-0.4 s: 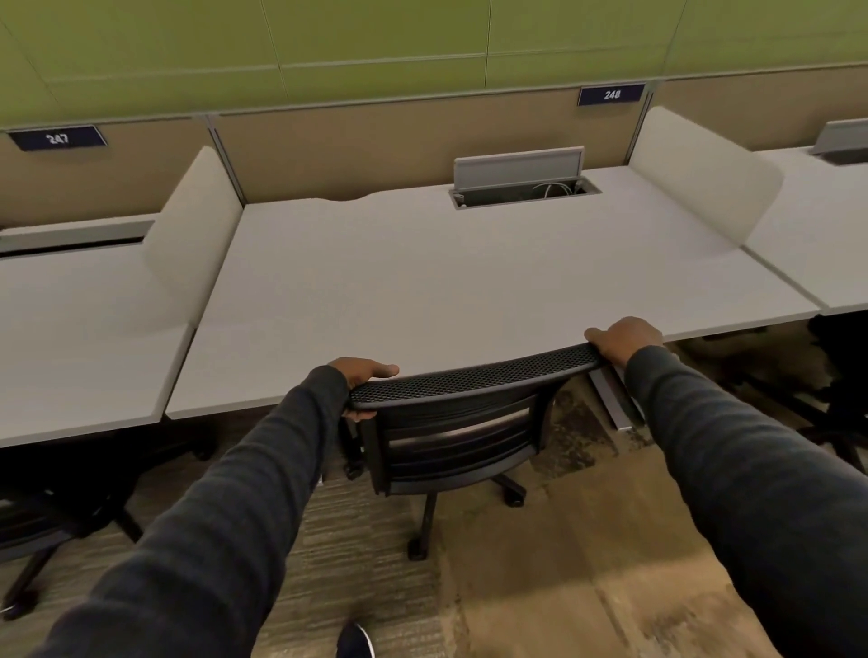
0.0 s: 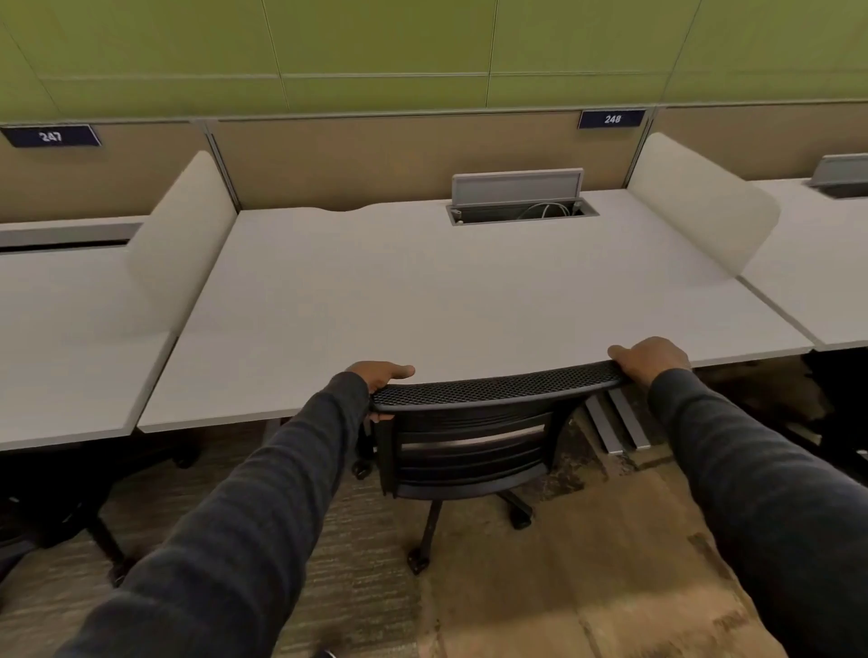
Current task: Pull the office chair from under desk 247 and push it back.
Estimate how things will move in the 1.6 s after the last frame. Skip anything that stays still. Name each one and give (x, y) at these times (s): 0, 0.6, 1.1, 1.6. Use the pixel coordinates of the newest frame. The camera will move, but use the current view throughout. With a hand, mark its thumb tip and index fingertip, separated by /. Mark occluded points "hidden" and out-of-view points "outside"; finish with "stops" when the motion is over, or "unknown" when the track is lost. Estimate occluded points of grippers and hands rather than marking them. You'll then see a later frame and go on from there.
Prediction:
black mesh-back office chair: (479, 434) (503, 425) (492, 426) (431, 450)
left hand: (418, 375)/(402, 390) (448, 365)/(432, 377) (399, 352)/(402, 385) (273, 422)/(272, 452)
right hand: (612, 350)/(632, 368) (637, 346)/(655, 368) (614, 340)/(644, 350) (448, 395)/(486, 378)

